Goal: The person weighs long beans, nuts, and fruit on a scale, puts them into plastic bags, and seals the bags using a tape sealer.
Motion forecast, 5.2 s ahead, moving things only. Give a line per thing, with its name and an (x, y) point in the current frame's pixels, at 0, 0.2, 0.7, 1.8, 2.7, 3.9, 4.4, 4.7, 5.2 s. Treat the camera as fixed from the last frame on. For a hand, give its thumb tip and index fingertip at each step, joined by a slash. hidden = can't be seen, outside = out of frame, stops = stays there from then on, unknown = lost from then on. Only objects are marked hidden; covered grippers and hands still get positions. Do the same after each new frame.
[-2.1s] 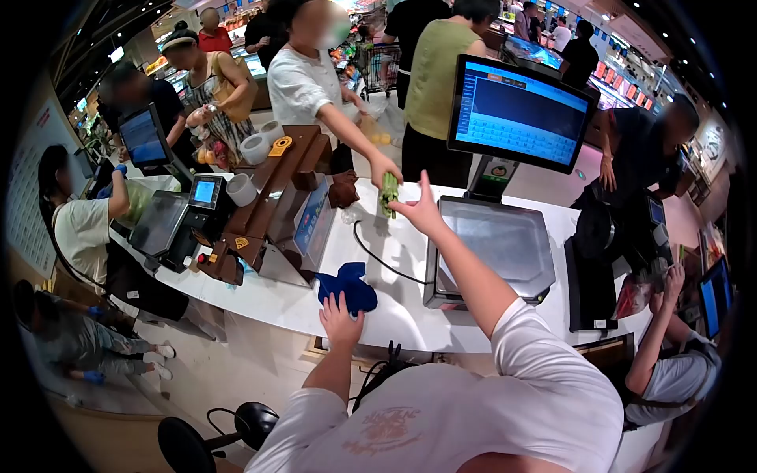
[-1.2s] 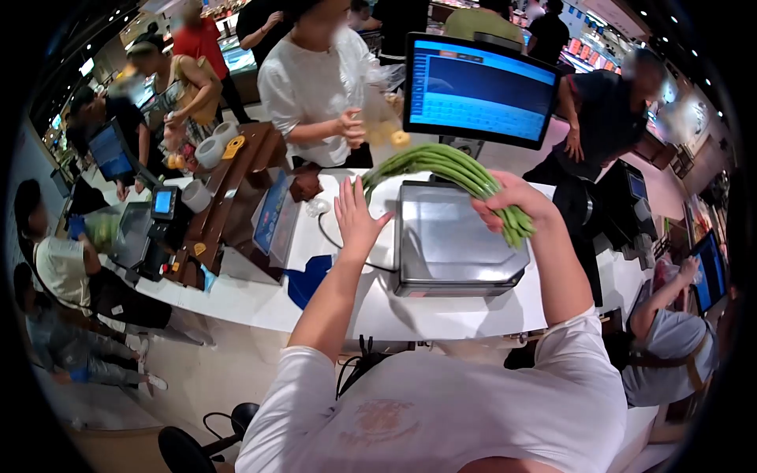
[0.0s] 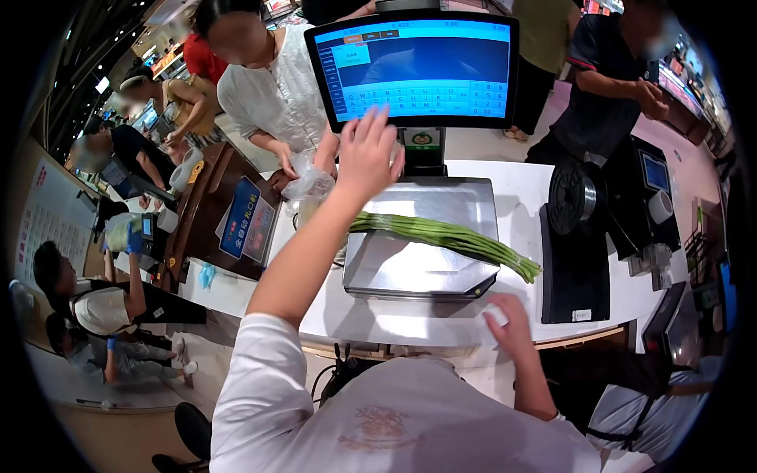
clear plastic bag for beans: hidden hidden hidden (305, 384) (288, 419) (261, 333) (279, 327) (243, 354) (102, 390)
roll of clear plastic bags: hidden hidden hidden (311, 350) (319, 354) hidden hidden (211, 419) (211, 419)
left hand: (401, 150)/(391, 132) (381, 94)/(369, 77) (308, 293)/(306, 288) (260, 423)/(258, 423) (347, 372)/(356, 356) (202, 269)/(202, 269) (277, 362)/(277, 367) (195, 362)/(201, 358) (189, 401)/(184, 393)
right hand: (487, 316)/(491, 302) (461, 337)/(464, 324) (410, 370)/(412, 365) (353, 361)/(351, 370) (258, 439)/(257, 436) (334, 365)/(331, 366) (279, 353)/(284, 345) (275, 360)/(280, 359) (132, 407)/(128, 402)

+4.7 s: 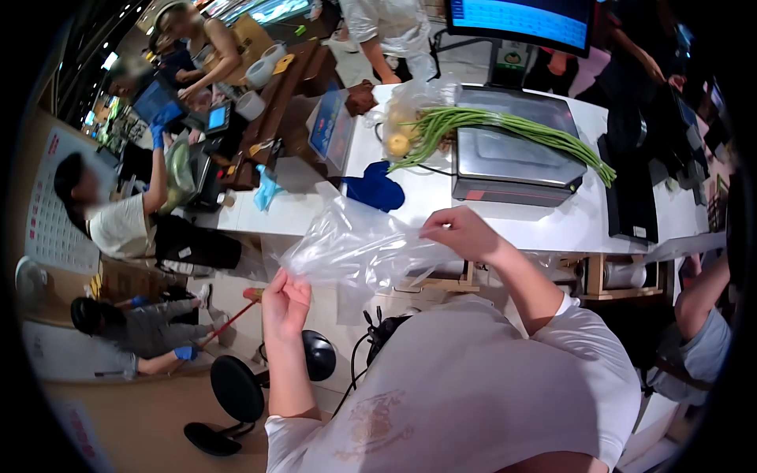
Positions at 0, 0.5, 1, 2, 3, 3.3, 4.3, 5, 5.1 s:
bunch of long green beans: (503, 122) (503, 122) (503, 122) (558, 173) (444, 129) (389, 92) (464, 202) (382, 212) (381, 214)
clear plastic bag for beans: (355, 248) (132, 334) (352, 325) (386, 213) (350, 212) (350, 212) (381, 222) (334, 203) (335, 197)
left hand: (283, 269)/(294, 261) (259, 334)/(249, 326) (310, 305)/(293, 306) (354, 200)/(348, 201) (469, 175)/(460, 156) (408, 142)/(405, 140) (370, 219)/(362, 224) (404, 230)/(393, 206) (392, 240)/(386, 219)
right hand: (422, 235)/(422, 237) (219, 320)/(212, 309) (452, 191)/(451, 158) (598, 88)/(605, 72) (505, 78)/(500, 60) (510, 140)/(448, 112) (495, 219)/(470, 187) (392, 220)/(382, 220) (385, 214)/(376, 216)

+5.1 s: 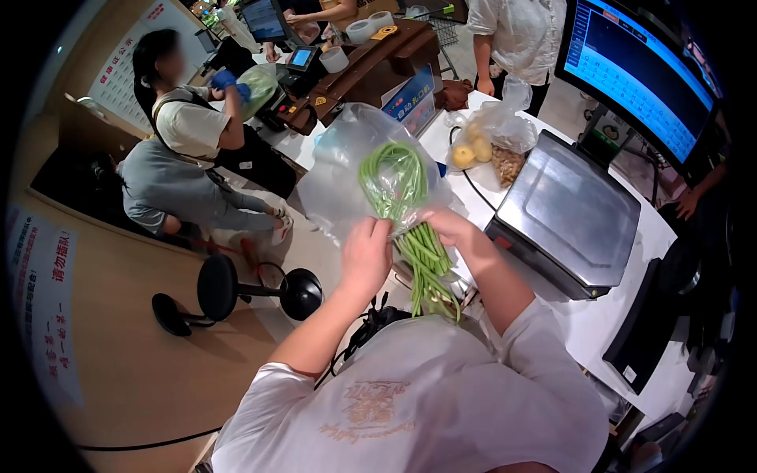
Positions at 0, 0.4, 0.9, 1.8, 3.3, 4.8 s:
bunch of long green beans: (405, 213) (397, 242) (376, 239) (346, 256) (452, 146) (411, 279)
clear plastic bag for beans: (370, 177) (380, 225) (370, 222) (362, 240) (427, 134) (412, 252)
left hand: (389, 243)/(392, 222) (338, 203)/(345, 207) (294, 166)/(306, 192) (324, 182)/(340, 150) (339, 25)/(356, 61) (424, 148)/(433, 139)
right hand: (401, 216)/(393, 213) (365, 206)/(364, 206) (417, 254)/(422, 229) (327, 201)/(340, 207) (599, 317)/(601, 313) (415, 225)/(386, 212)

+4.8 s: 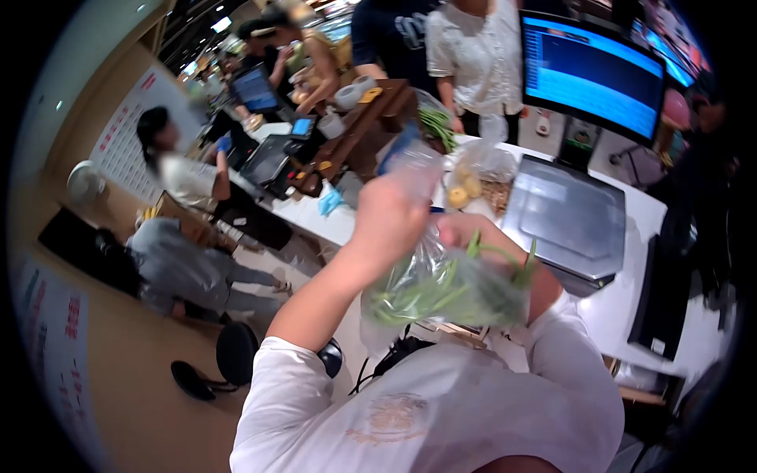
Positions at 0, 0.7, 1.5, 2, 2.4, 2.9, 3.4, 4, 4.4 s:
bunch of long green beans: (438, 293) (338, 237) (329, 228) (327, 221) (372, 231) (438, 174) (451, 107) (488, 36) (488, 36)
clear plastic bag for beans: (432, 278) (343, 229) (339, 221) (333, 212) (376, 217) (442, 164) (451, 105) (490, 38) (490, 38)
clear bag of nuts: (496, 193) (496, 193) (496, 193) (496, 193) (486, 174) (560, 205) (582, 217) (591, 219) (605, 229)
left hand: (429, 188)/(434, 180) (317, 173)/(312, 174) (308, 163)/(304, 164) (322, 166)/(313, 172) (350, 153)/(351, 153) (423, 100)/(419, 102) (450, 124)/(427, 117) (587, 214)/(555, 168) (594, 209)/(574, 169)
right hand: (434, 247)/(408, 244) (333, 204)/(338, 206) (326, 196)/(329, 192) (477, 166)/(490, 149) (501, 123)/(506, 126) (576, 138)/(574, 137) (587, 104)/(597, 90) (580, 70)/(583, 64) (661, 251)/(661, 250)

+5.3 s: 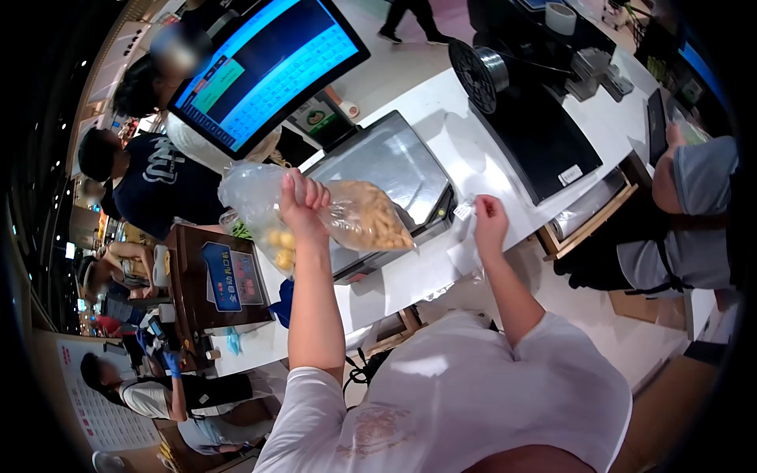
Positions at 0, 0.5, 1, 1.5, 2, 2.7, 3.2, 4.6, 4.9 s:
clear bag of nuts: (357, 215) (325, 273) (221, 399) (253, 429) (222, 386) (221, 366) (215, 380) (272, 242) (238, 195)
clear bag of yellow fruit: (282, 246) (282, 246) (282, 246) (282, 246) (282, 246) (282, 246) (282, 246) (346, 201) (358, 197)
white price label: (465, 210) (359, 274) (264, 374) (262, 403) hidden hidden hidden hidden hidden
left hand: (282, 174)/(301, 177) (259, 241)/(287, 256) (173, 323)/(194, 330) (192, 383)/(194, 372) (178, 361)/(175, 361) (179, 349)/(180, 348) (185, 358)/(171, 352) (242, 237)/(249, 239) (230, 217)/(220, 218)
right hand: (472, 202)/(475, 197) (367, 275)/(369, 256) (318, 352)/(290, 273) (239, 403)/(243, 401) (213, 362)/(220, 361) (213, 353)/(213, 349) (214, 353)/(220, 344) (273, 156)/(280, 152) (317, 150)/(319, 110)

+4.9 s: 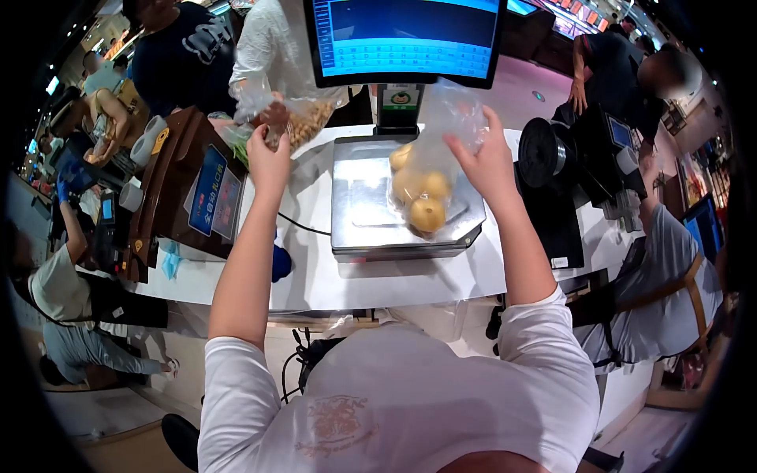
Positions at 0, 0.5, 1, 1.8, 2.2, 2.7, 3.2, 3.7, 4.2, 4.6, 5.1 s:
clear bag of yellow fruit: (422, 192) (428, 185) (428, 185) (428, 193) (421, 197) (453, 221) (404, 270) (245, 318) (186, 299) (179, 299) (187, 301)
white price label: hidden hidden hidden hidden (487, 243) (471, 261) (447, 276) (256, 315) hidden hidden hidden
left hand: (283, 134)/(267, 128) (357, 68)/(358, 47) (400, 98)/(387, 68) (415, 120)/(423, 135) (337, 110)/(401, 116) (322, 180)/(423, 164) (416, 209)/(424, 141) (183, 240)/(187, 229) (126, 255)/(121, 252) (123, 242)/(121, 236) (128, 242)/(123, 236)
right hand: (453, 139)/(472, 110) (531, 225)/(538, 215) (522, 241)/(524, 236) (475, 247)/(478, 241) (492, 243)/(493, 243) (461, 255)/(487, 243) (446, 212)/(428, 178) (197, 300)/(192, 297) (166, 279)/(172, 278) (163, 271)/(164, 263) (165, 276)/(165, 273)

